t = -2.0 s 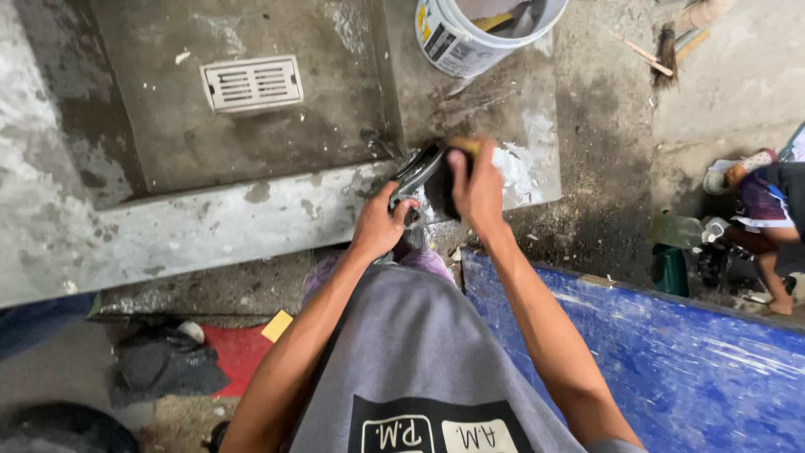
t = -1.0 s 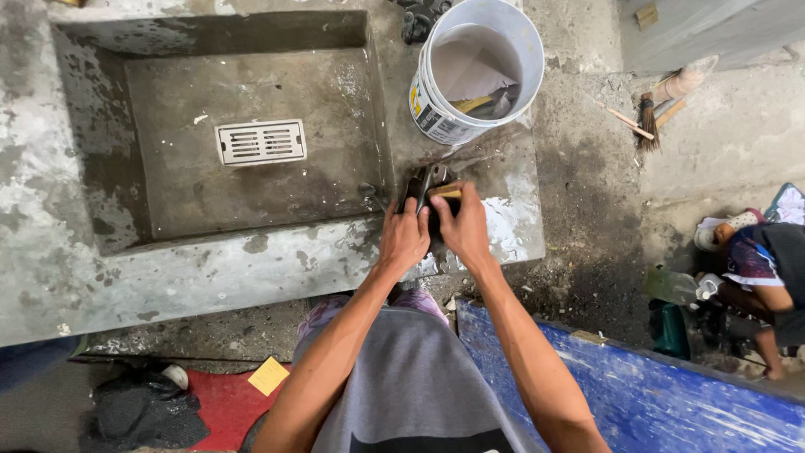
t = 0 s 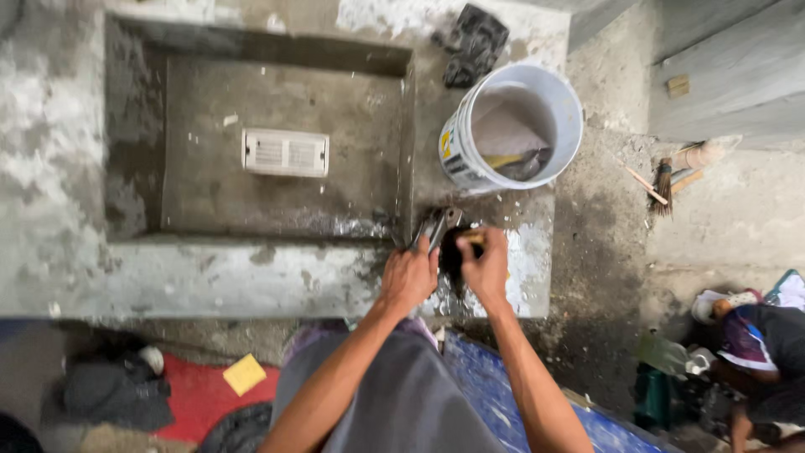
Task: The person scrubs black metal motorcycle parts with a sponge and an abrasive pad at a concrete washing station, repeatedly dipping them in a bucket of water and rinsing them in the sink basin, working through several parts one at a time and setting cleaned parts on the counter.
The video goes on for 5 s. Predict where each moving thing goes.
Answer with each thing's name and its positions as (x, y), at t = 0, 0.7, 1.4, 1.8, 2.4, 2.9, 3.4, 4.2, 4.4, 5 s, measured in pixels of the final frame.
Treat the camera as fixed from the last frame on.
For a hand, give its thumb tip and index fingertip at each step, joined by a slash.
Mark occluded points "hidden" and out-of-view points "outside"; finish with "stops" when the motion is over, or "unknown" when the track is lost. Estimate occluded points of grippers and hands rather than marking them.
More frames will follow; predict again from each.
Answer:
black metal caliper bracket: (434, 237) (420, 236) (430, 235) (424, 232) (421, 237) (422, 237) (423, 234) (414, 231) (417, 232) (408, 232)
yellow sponge wrapped in black abrasive sheet: (460, 252) (440, 212) (477, 238) (458, 222) (445, 227) (445, 240) (462, 243) (447, 240) (473, 247) (466, 256)
left hand: (434, 252)/(424, 248) (428, 247)/(418, 247) (431, 246)/(421, 243) (424, 245)/(414, 246) (423, 249)/(412, 247) (422, 250)/(411, 250) (422, 248)/(412, 244) (416, 244)/(403, 240) (418, 241)/(407, 243) (409, 239)/(401, 245)
right hand: (461, 241)/(472, 234) (441, 205)/(450, 195) (490, 223)/(497, 219) (462, 201)/(473, 199) (449, 226)/(461, 212) (457, 240)/(461, 223) (469, 245)/(469, 223) (456, 241)/(457, 220) (480, 241)/(490, 225) (469, 232)/(475, 224)

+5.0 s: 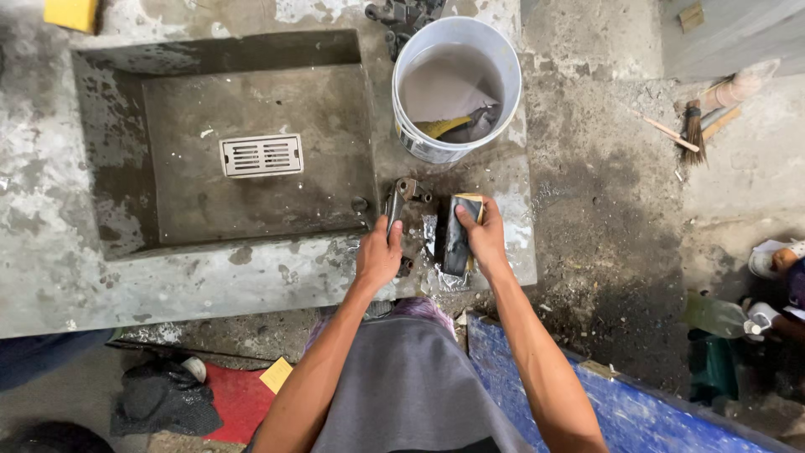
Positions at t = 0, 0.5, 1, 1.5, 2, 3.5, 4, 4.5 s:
yellow sponge wrapped in black abrasive sheet: (460, 233) (455, 239) (444, 245) (447, 245) (450, 244) (420, 210) (417, 218) (450, 205)
left hand: (398, 224)/(393, 231) (392, 229)/(377, 223) (445, 234)/(427, 217) (432, 225)/(426, 219) (447, 223)/(443, 213) (398, 209)/(361, 174) (397, 216)/(361, 190) (394, 231)/(368, 199)
right hand: (459, 208)/(466, 200) (463, 212)/(454, 203) (466, 216)/(452, 207) (472, 218)/(467, 216) (477, 219)/(474, 218) (426, 196)/(430, 179) (421, 210)/(419, 187) (447, 209)/(450, 189)

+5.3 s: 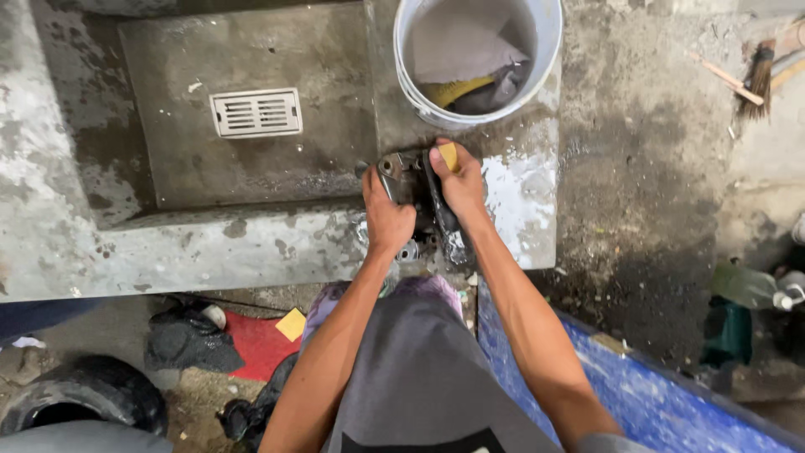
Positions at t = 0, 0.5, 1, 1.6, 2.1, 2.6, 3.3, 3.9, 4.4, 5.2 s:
yellow sponge wrapped in black abrasive sheet: (445, 199) (424, 194) (419, 191) (471, 211) (438, 221) (470, 234) (450, 228) (447, 229) (431, 216) (506, 227)
left hand: (400, 199)/(376, 160) (380, 175)/(385, 166) (380, 173)/(381, 165) (401, 171)/(400, 169) (398, 168)/(397, 166) (400, 169)/(399, 166) (397, 172)/(395, 166) (397, 170)/(398, 174) (397, 171)/(396, 172) (411, 179)/(385, 157)
right hand: (431, 156)/(433, 149) (428, 155)/(436, 159) (427, 148)/(442, 153) (467, 211)/(476, 200) (456, 238)/(465, 227) (473, 245)/(472, 233) (447, 232)/(445, 208) (447, 230)/(440, 205) (447, 224)/(442, 200) (500, 205)/(497, 191)

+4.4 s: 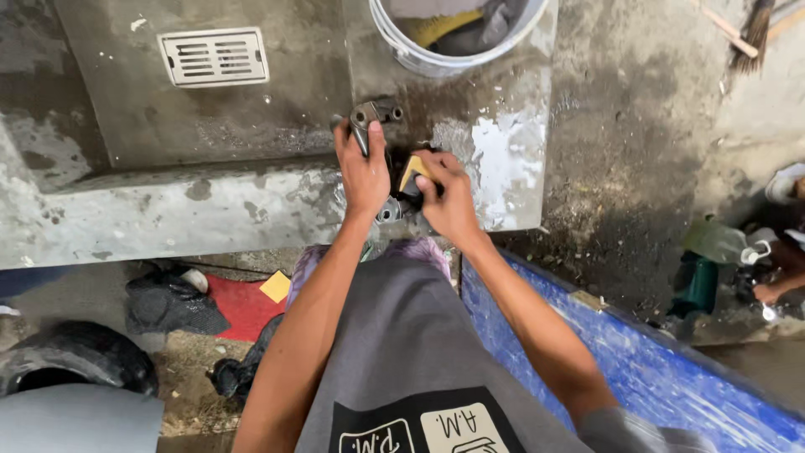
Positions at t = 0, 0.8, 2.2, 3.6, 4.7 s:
yellow sponge wrapped in black abrasive sheet: (413, 176) (491, 187) (402, 162) (410, 160) (413, 163)
left hand: (376, 127)/(376, 128) (391, 136)/(362, 110) (364, 145)/(360, 123) (373, 148)/(370, 127) (376, 146)/(372, 126)
right hand: (430, 184)/(424, 159) (485, 164)/(483, 149) (414, 183)/(416, 155) (426, 179)/(430, 153) (440, 178)/(446, 158)

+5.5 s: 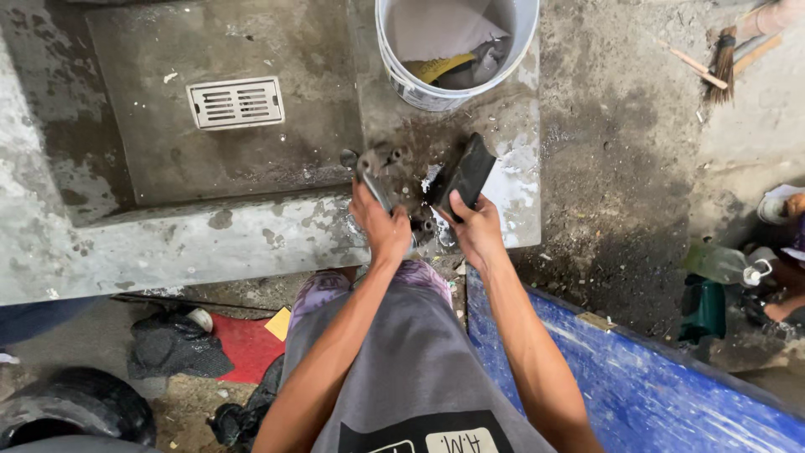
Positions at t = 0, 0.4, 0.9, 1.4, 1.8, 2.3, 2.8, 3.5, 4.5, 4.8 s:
black metal caliper bracket: (382, 193) (399, 212) (399, 213) (399, 214) (400, 218) (399, 211) (396, 207) (370, 166) (362, 69) (355, 71)
yellow sponge wrapped in black abrasive sheet: (464, 177) (430, 147) (435, 154) (429, 166) (436, 155) (427, 160) (425, 159) (447, 158) stops
left hand: (398, 211)/(362, 178) (397, 210)/(376, 169) (395, 214)/(378, 174) (401, 209)/(378, 178) (402, 212)/(381, 176) (401, 214)/(381, 175) (405, 198)/(377, 171) (382, 169)/(347, 141) (345, 53)/(357, 22) (343, 50)/(342, 28)
right hand: (456, 192)/(453, 186) (419, 162)/(426, 160) (421, 166)/(427, 169) (418, 169)/(433, 157) (422, 170)/(434, 173) (418, 166)/(425, 169) (414, 154)/(430, 154) (486, 103)/(485, 114) outside/(459, 17) outside/(448, 16)

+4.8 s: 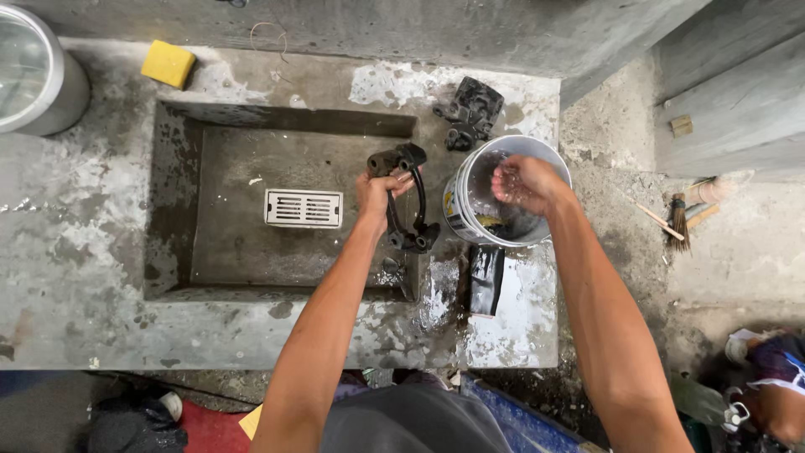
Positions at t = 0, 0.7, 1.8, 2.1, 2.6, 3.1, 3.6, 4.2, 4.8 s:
black metal caliper bracket: (405, 196) (396, 192) (374, 199) (386, 178) (394, 186) (391, 192) (382, 201) (331, 241) (320, 235)
left hand: (400, 181)/(401, 164) (401, 182)/(404, 148) (382, 183)/(387, 163) (396, 179)/(394, 175) (401, 174)/(395, 160) (398, 175)/(388, 164) (380, 189)/(378, 173) (318, 222)/(309, 219) (302, 230)/(298, 232)
right hand: (501, 160)/(484, 169) (496, 165)/(499, 181) (426, 156)/(411, 173) (484, 153)/(493, 163) (443, 143)/(425, 158) (490, 149)/(476, 162) (481, 176)/(472, 175) (490, 256)/(513, 253) (483, 247)/(502, 252)

